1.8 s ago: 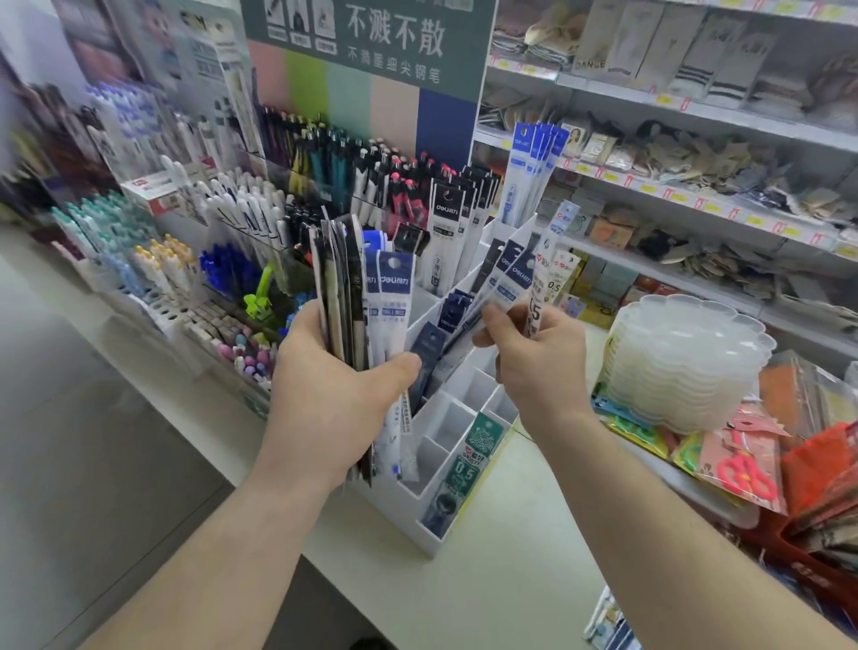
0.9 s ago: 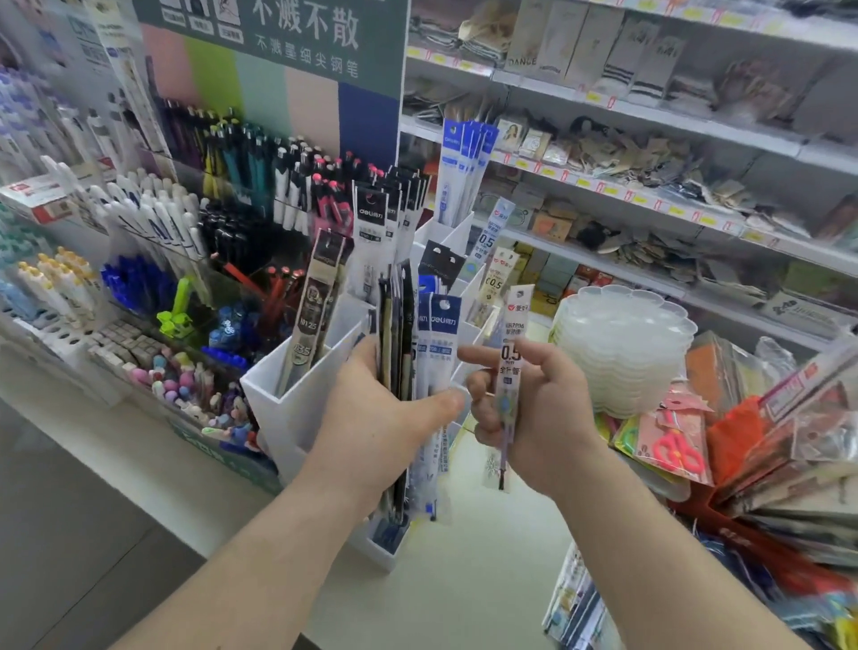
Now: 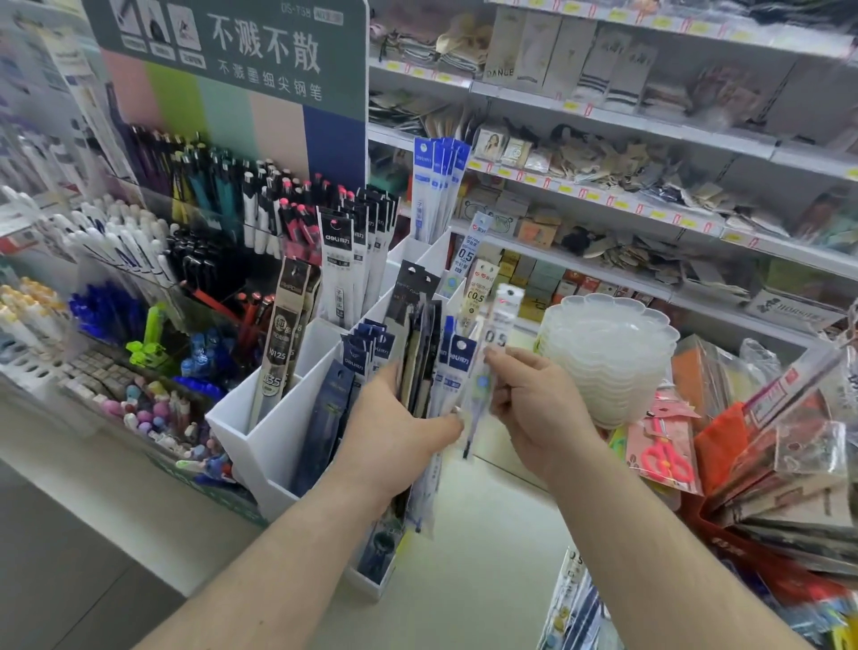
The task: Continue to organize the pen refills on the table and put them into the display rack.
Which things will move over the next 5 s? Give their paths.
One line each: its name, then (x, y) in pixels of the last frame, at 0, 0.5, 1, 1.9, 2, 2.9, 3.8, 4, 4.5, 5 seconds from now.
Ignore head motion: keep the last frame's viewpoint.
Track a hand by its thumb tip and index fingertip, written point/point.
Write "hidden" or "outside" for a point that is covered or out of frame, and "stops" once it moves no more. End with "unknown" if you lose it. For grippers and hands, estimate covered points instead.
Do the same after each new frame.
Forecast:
bundle of assorted pen refill packs: (424, 409) (415, 386) (414, 389) (413, 412) (418, 415) (465, 458) (461, 468) (460, 474) (423, 466) (298, 440)
white 0.5 refill pack: (488, 367) (515, 288) (514, 278) (457, 257) stops
pair of navy-topped Deli refill packs: (445, 422) (436, 398) (434, 406) (433, 425) (438, 429) (505, 473) (528, 456) (516, 461) (473, 456) (452, 368)
left hand: (459, 417)/(445, 383) (452, 395)/(429, 369) (451, 397)/(433, 369) (458, 409)/(432, 375) (464, 411)/(435, 380) (493, 475)/(496, 431) (503, 468)/(494, 444) (504, 479)/(491, 438) (471, 474)/(459, 422) (340, 446)/(331, 405)
right hand: (484, 350)/(478, 360) (516, 292)/(505, 300) (519, 279)/(506, 293) (457, 273)/(461, 281) (465, 279)/(464, 287) (498, 424)/(506, 435) (532, 409)/(529, 415) (519, 412)/(515, 416) (456, 438)/(452, 435) (438, 362)/(443, 368)

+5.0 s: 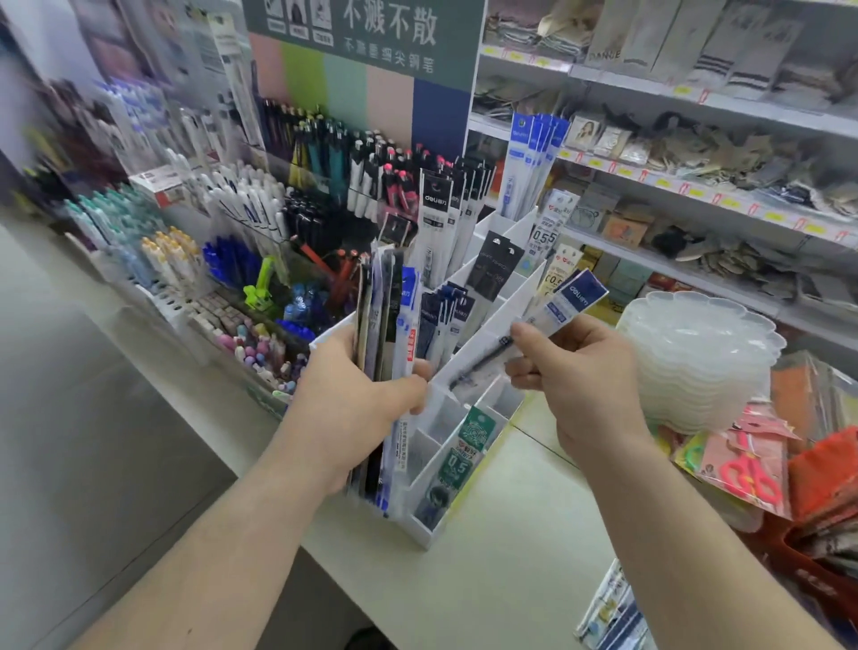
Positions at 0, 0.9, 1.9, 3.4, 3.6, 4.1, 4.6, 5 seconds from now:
bundle of assorted pen refill packs: (383, 375) (393, 409) (379, 431) (541, 445) (525, 435) (527, 450) (503, 423) (510, 373)
pair of navy-topped Deli refill packs: (528, 334) (500, 311) (437, 337) stops
bright blue refill packs: (401, 382) (405, 417) (391, 440) (579, 455) (608, 436) (594, 440) (580, 400) (581, 363)
left hand: (418, 388)/(415, 349) (427, 420)/(420, 382) (422, 424)/(410, 380) (584, 466)/(594, 432) (571, 435)/(565, 414) (574, 467)/(571, 431) (554, 429)/(538, 404) (560, 383)/(555, 348)
right hand: (515, 327)/(519, 334) (479, 312)/(482, 314) (422, 358)/(414, 367) (589, 427)/(591, 440) (625, 411)/(622, 419) (604, 405)/(598, 414) (577, 386)/(571, 385) (565, 349)/(558, 351)

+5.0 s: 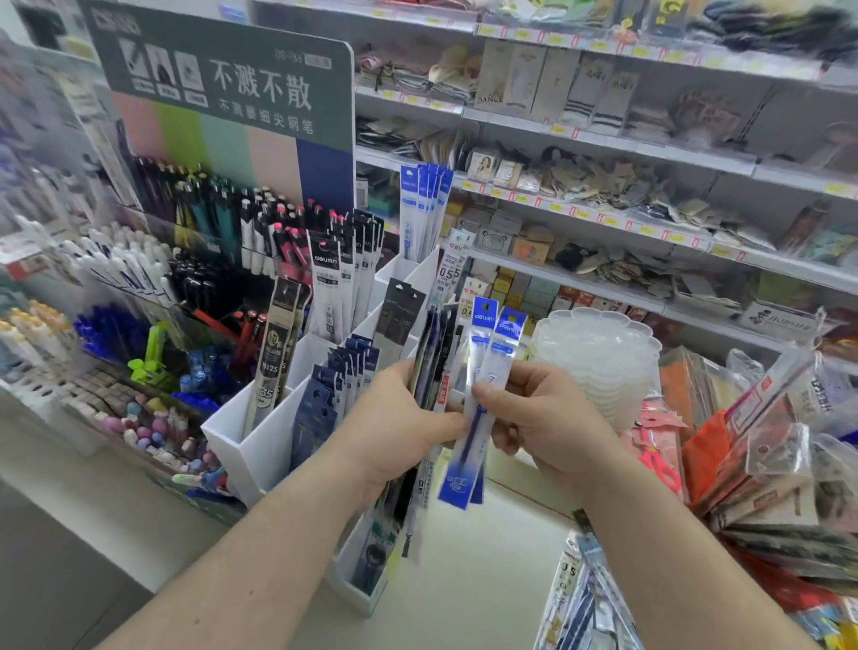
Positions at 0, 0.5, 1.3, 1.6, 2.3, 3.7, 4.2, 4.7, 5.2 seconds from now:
bundle of assorted pen refill packs: (424, 418) (404, 356) (360, 319) (370, 326) (405, 347) (479, 448) (464, 456) (445, 438) (465, 452)
bright blue refill packs: (483, 403) (463, 324) (440, 194) (424, 211) stops
black and grey refill pack: hidden hidden hidden hidden hidden (498, 448) (495, 471) (544, 450) (517, 463)
white 0.5 refill pack: hidden hidden hidden hidden hidden hidden hidden (552, 496) (546, 445)
left hand: (471, 422)/(462, 387) (450, 357)/(433, 331) (413, 312)/(402, 276) (411, 324)/(395, 300) (454, 344)/(430, 323) (496, 465)/(519, 450) (487, 475)/(506, 462) (477, 450)/(480, 448) (486, 452)/(487, 456)
right hand: (472, 387)/(466, 389) (458, 310)/(454, 326) (431, 199)/(433, 210) (414, 214)/(424, 235) (447, 251)/(438, 250) (506, 440)/(524, 461) (482, 451)/(504, 468) (545, 429)/(551, 433) (518, 431)/(504, 424)

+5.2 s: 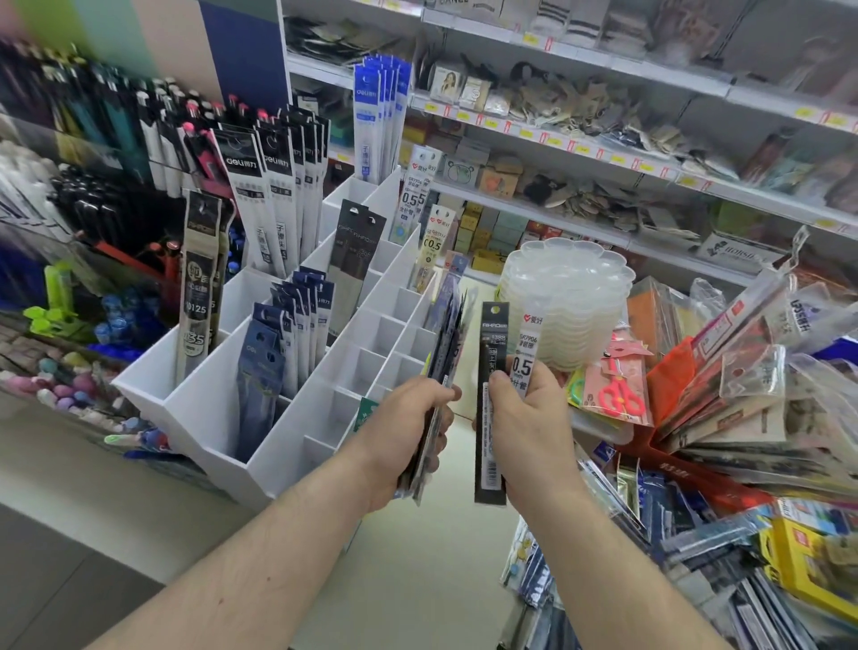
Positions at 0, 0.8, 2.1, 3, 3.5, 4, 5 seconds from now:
bundle of assorted pen refill packs: (436, 394) (437, 398) (445, 407) (450, 399) (437, 397) (449, 407) (391, 412)
black and grey refill pack: (492, 402) (507, 396) (507, 395) (517, 403) (530, 401) (523, 404) (496, 413)
black and grey refill pack: hidden (459, 403) (477, 428) (489, 423) (497, 431) (498, 411) (463, 425)
gold and black refill pack: hidden hidden (464, 420) (479, 413) (487, 408) (480, 408) (421, 401)
white 0.5 refill pack: (521, 382) (526, 383) (525, 382) (536, 383) (550, 378) (544, 381) (514, 388)
left hand: (458, 393)/(459, 397) (461, 389)/(483, 385) (459, 402)/(478, 398) (476, 394)/(496, 388) (453, 411)/(463, 392) (510, 438)/(492, 397) (418, 388)/(434, 392)
right hand: (492, 369)/(478, 362) (468, 381)/(473, 383) (482, 388)/(487, 400) (492, 389)/(491, 392) (505, 385)/(502, 386) (493, 380)/(484, 370) (465, 391)/(450, 385)

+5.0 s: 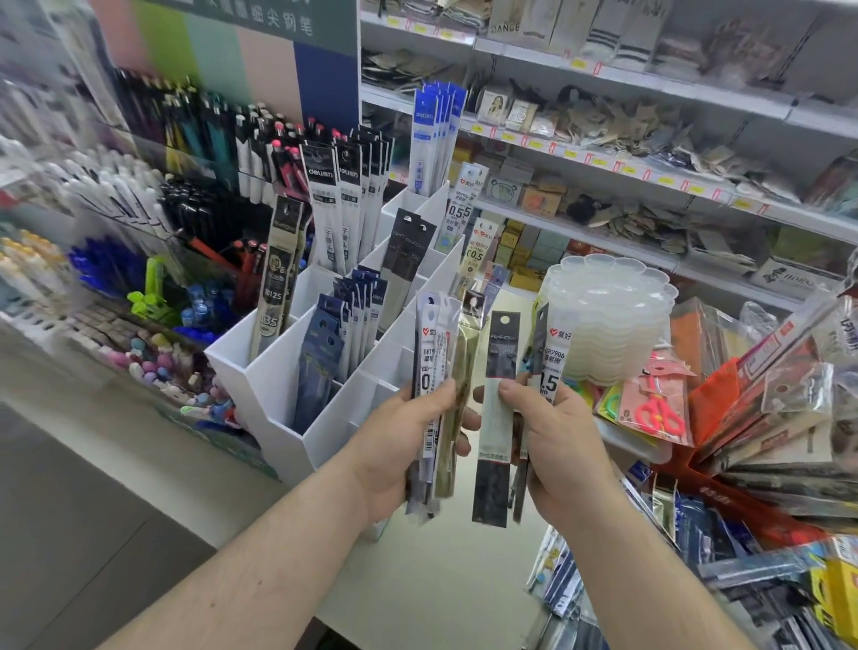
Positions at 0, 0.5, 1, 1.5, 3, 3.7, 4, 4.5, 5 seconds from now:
bundle of assorted pen refill packs: (430, 402) (409, 395) (329, 341) (138, 350) (438, 366) (370, 332) (322, 319) (339, 332) (370, 342)
black and grey refill pack: (530, 409) (518, 397) (517, 347) (350, 257) (507, 367) (472, 325) (478, 245) (397, 267) (404, 256)
black and grey refill pack: (497, 418) (486, 398) (503, 350) (334, 263) (485, 364) (460, 327) (463, 249) (392, 269) (399, 259)
gold and black refill pack: (459, 395) (455, 386) (413, 337) (301, 217) (279, 280) stops
white 0.5 refill pack: (548, 386) (546, 353) hidden hidden (539, 343) (537, 318) (519, 256) (405, 280) (416, 265)
left hand: (457, 381)/(471, 387) (459, 405)/(443, 393) (387, 354)/(364, 353) (212, 341)/(183, 342) (477, 376)/(468, 373) (412, 339)/(409, 333) (367, 327)/(361, 318) (384, 338)/(378, 334) (409, 341)/(405, 338)
right hand: (501, 386)/(487, 380) (496, 363)/(465, 368) (473, 302)/(444, 314) (366, 204)/(322, 200) (494, 309)/(469, 337) (484, 308)/(493, 321) (481, 241)/(475, 263) (386, 291)/(395, 312) (386, 286)/(400, 304)

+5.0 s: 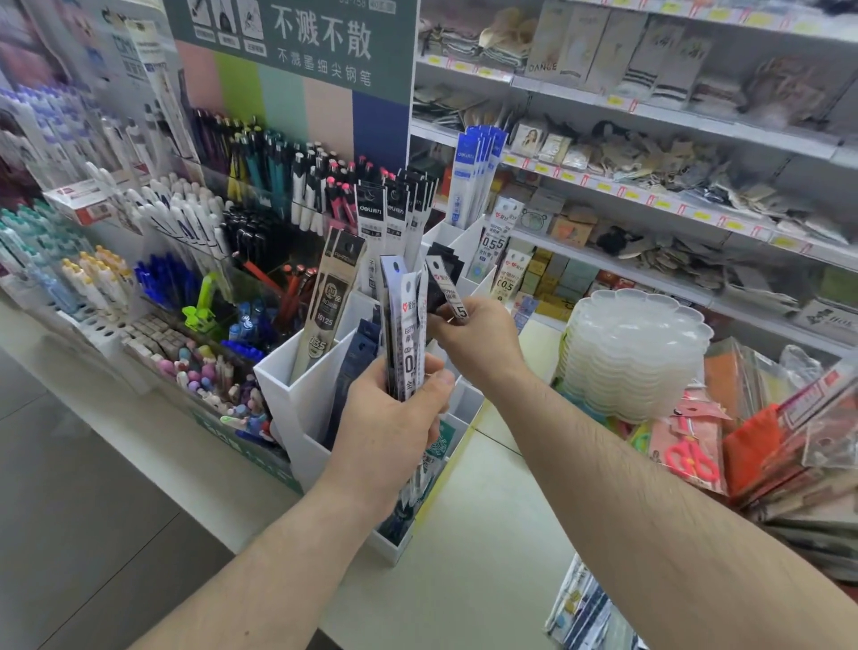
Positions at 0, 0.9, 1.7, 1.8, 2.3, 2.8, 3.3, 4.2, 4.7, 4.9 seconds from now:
bundle of assorted pen refill packs: (406, 369) (403, 360) (450, 393) (459, 394) (490, 411) (492, 411) (498, 404) (495, 435) (495, 431) (497, 426)
white 0.5 refill pack: (450, 295) (448, 272) (530, 361) (540, 376) (559, 416) (542, 418) (567, 423) (569, 445) (563, 436) (561, 437)
white 0.5 refill pack: hidden hidden (461, 383) (470, 386) (525, 415) (531, 426) (541, 410) (554, 443) (550, 434) (549, 433)
white 0.5 refill pack: hidden hidden (446, 389) (450, 390) (494, 411) (501, 409) (507, 409) (505, 433) (534, 427) (542, 425)
left hand: (443, 370)/(439, 367) (440, 365)/(439, 363) (479, 397)/(487, 390) (469, 399)/(499, 394) (519, 412)/(521, 395) (533, 398)/(538, 399) (531, 419)/(532, 399) (512, 460)/(549, 432) (551, 457)/(532, 422) (539, 438)/(532, 412)
right hand: (421, 314)/(433, 332) (455, 288)/(429, 262) (525, 331)/(509, 348) (535, 347)/(526, 357) (554, 379)/(535, 369) (549, 390)/(549, 376) (565, 392)/(580, 395) (568, 406)/(587, 419) (570, 406)/(568, 390) (564, 407)/(562, 392)

